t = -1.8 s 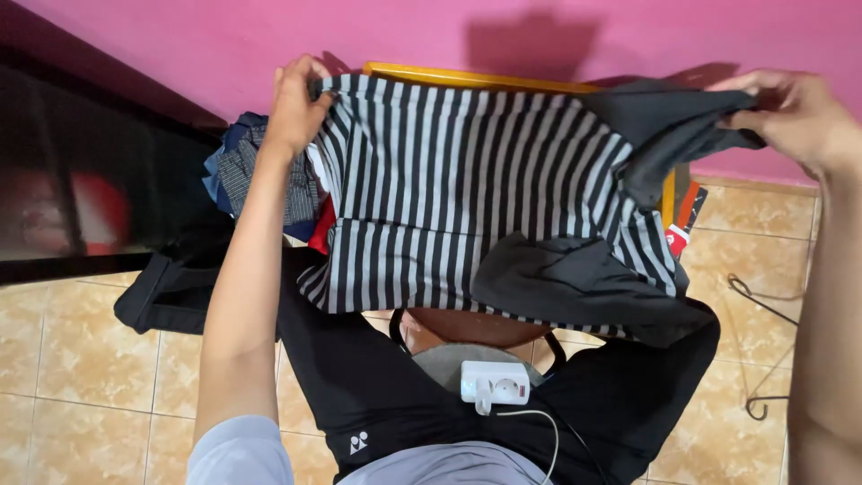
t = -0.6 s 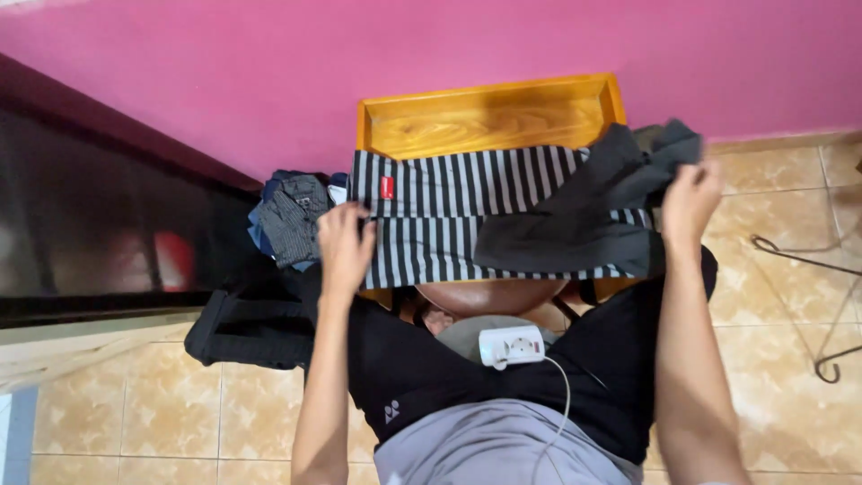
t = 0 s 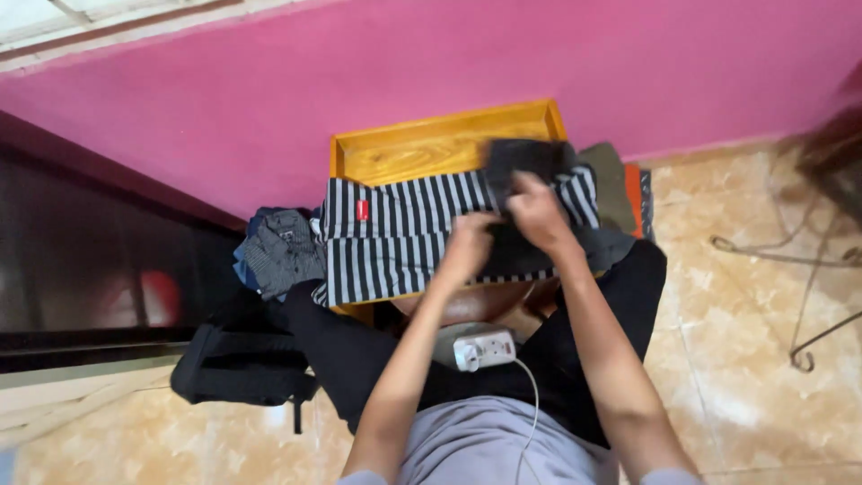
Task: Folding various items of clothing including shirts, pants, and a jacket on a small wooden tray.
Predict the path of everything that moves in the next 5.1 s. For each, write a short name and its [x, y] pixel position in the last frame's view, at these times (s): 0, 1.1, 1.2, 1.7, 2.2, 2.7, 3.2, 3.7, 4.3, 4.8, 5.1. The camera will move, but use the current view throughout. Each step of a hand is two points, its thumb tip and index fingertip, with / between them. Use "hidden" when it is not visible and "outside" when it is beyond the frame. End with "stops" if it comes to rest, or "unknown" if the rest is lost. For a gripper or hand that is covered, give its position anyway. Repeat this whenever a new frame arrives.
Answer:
black and gray striped long-sleeve shirt: [465, 232] [469, 227] [472, 224] [476, 226] [500, 217] [510, 219] [497, 217] [530, 211] [446, 238] [483, 223] [477, 235]
left hand: [485, 237]/[499, 222] [307, 235]/[315, 247] [296, 234]/[319, 242] [320, 241]/[318, 247] [412, 244]/[401, 230] [401, 284]/[377, 275] [407, 264]/[391, 243] [461, 250]/[454, 259] [373, 256]/[366, 254] [512, 295]/[509, 274] [479, 308]/[488, 284]
right hand: [507, 199]/[497, 181] [507, 240]/[498, 206] [502, 251]/[494, 232] [473, 237]/[468, 232] [429, 203]/[433, 214] [442, 233]/[447, 219] [455, 285]/[446, 251] [488, 262]/[496, 263] [524, 272]/[540, 281] [530, 260]/[522, 270] [513, 247]/[504, 261]

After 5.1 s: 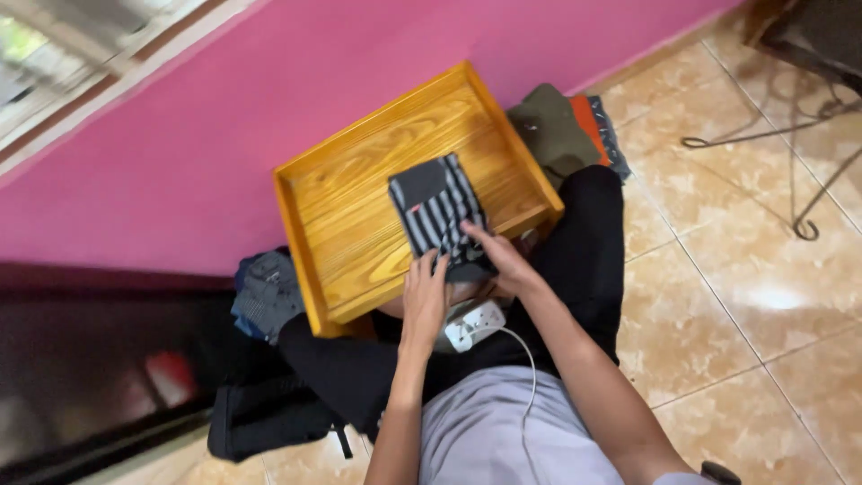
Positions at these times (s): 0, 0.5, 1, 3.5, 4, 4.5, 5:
black and gray striped long-sleeve shirt: [440, 216] [569, 48] [571, 125] stops
dark gray pinstriped shirt: [269, 294] [269, 294] [269, 294] [384, 232] [383, 233] [387, 238] [408, 238]
left hand: [448, 286]/[448, 261] [320, 253]/[319, 243] [260, 331]/[262, 332] [341, 262]/[342, 246] [347, 305]/[344, 298] [323, 315]/[321, 305] [228, 269]/[218, 257]
right hand: [458, 217]/[461, 233] [544, 95]/[543, 74] [538, 156]/[554, 148] [450, 203]/[450, 166] [421, 240]/[435, 209] [414, 171]/[419, 160] [453, 136]/[450, 135]

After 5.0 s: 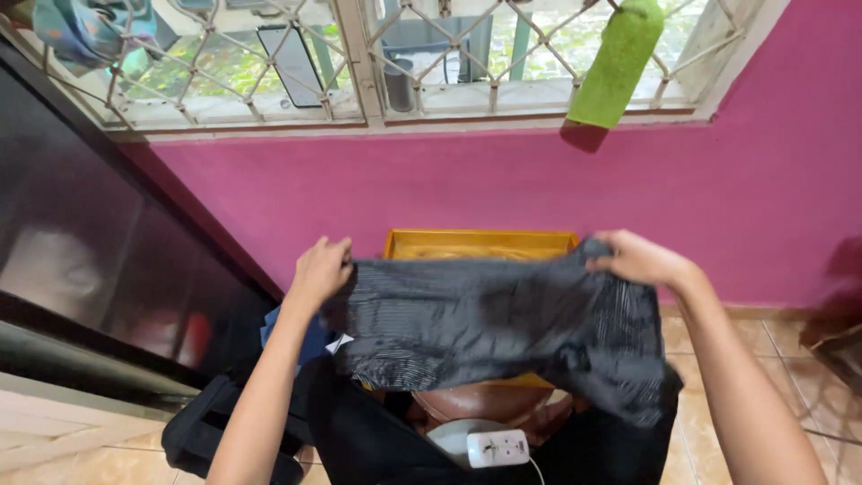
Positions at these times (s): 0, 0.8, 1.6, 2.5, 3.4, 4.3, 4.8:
dark gray pinstriped shirt: [492, 323] [492, 286] [493, 317] [488, 311] [492, 303] [504, 301] [493, 300]
left hand: [345, 264]/[344, 252] [359, 376]/[366, 361] [364, 356]/[366, 352] [372, 335]/[368, 314] [380, 319]/[386, 305] [429, 294]/[446, 285] [383, 253]/[389, 243]
right hand: [586, 262]/[582, 261] [609, 404]/[611, 393] [647, 358]/[633, 354] [612, 296]/[616, 301] [594, 324]/[621, 327] [620, 281]/[604, 271] [578, 240]/[584, 249]

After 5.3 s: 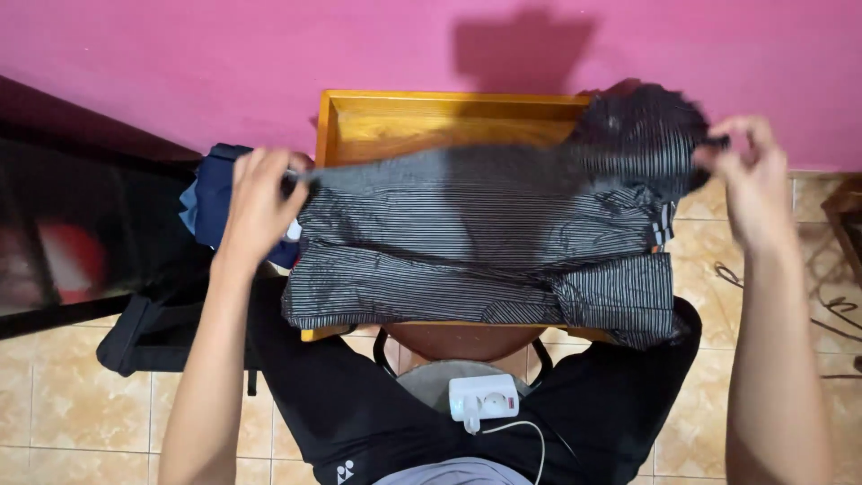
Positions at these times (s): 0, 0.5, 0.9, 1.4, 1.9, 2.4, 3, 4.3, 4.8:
dark gray pinstriped shirt: [492, 236] [479, 274] [480, 275] [479, 285] [511, 292] [532, 278] [538, 284] [500, 290] [476, 284]
left hand: [305, 187]/[305, 183] [293, 269]/[297, 255] [303, 250]/[292, 248] [298, 275]/[294, 276] [398, 289]/[404, 268] [406, 293]/[394, 269] [391, 302]/[378, 276] [397, 292]/[385, 273] [360, 287]/[364, 279]
right hand: [692, 163]/[711, 141] [646, 287]/[654, 258] [634, 272]/[666, 259] [592, 294]/[582, 287] [491, 266]/[488, 254] [422, 259]/[452, 229] [429, 300]/[438, 256] [514, 333]/[504, 331] [441, 343]/[429, 306]

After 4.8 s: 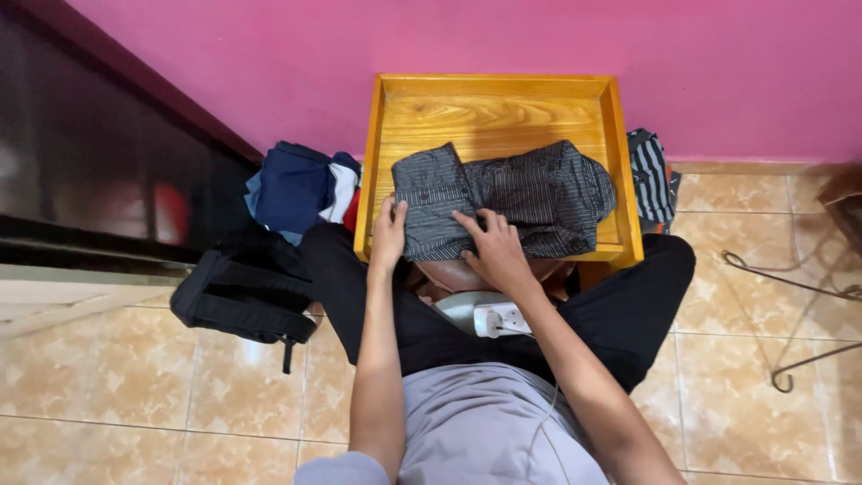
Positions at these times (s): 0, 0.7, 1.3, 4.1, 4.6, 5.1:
dark gray pinstriped shirt: [498, 202] [504, 204] [546, 204] hidden hidden hidden
navy number 14 jersey: [300, 187] [300, 187] [300, 187] [302, 191] [294, 186] [269, 172]
left hand: [404, 198]/[406, 198] [432, 189]/[420, 189] [532, 268]/[548, 222] [330, 225]/[329, 225] [321, 217]/[313, 220] [258, 157]/[252, 137]
right hand: [469, 253]/[460, 214] [472, 285]/[470, 232] [567, 242]/[544, 267] unknown

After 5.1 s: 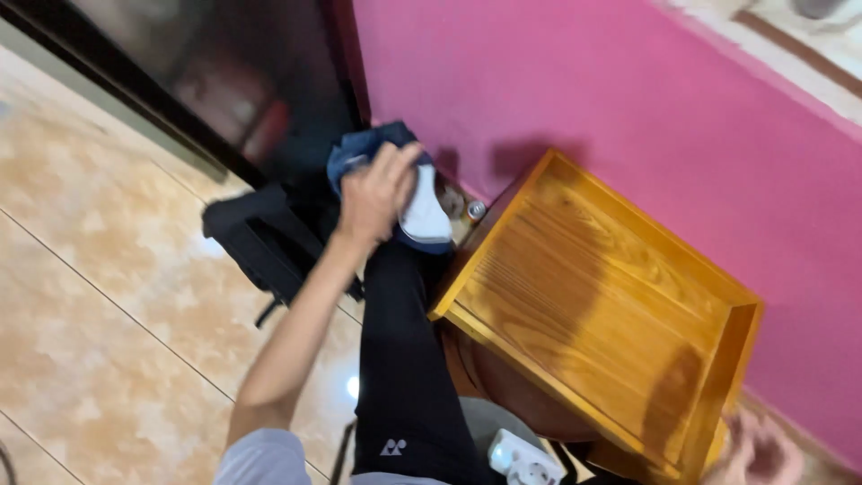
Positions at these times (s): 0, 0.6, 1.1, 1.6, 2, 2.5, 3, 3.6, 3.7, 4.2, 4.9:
navy number 14 jersey: [408, 189] [638, 419] [805, 394] [651, 348] [616, 330] [637, 367] [624, 342] [709, 379] [657, 358] [588, 357] [588, 331]
left hand: [412, 172]/[422, 152] [523, 340]/[529, 334] [666, 213]/[671, 196] [538, 391]/[567, 374] [518, 306]/[544, 284] [512, 348]/[513, 339] [475, 253]/[475, 241] [424, 313]/[439, 333] [405, 333]/[421, 339] [367, 347]/[375, 347] [449, 265]/[435, 266]

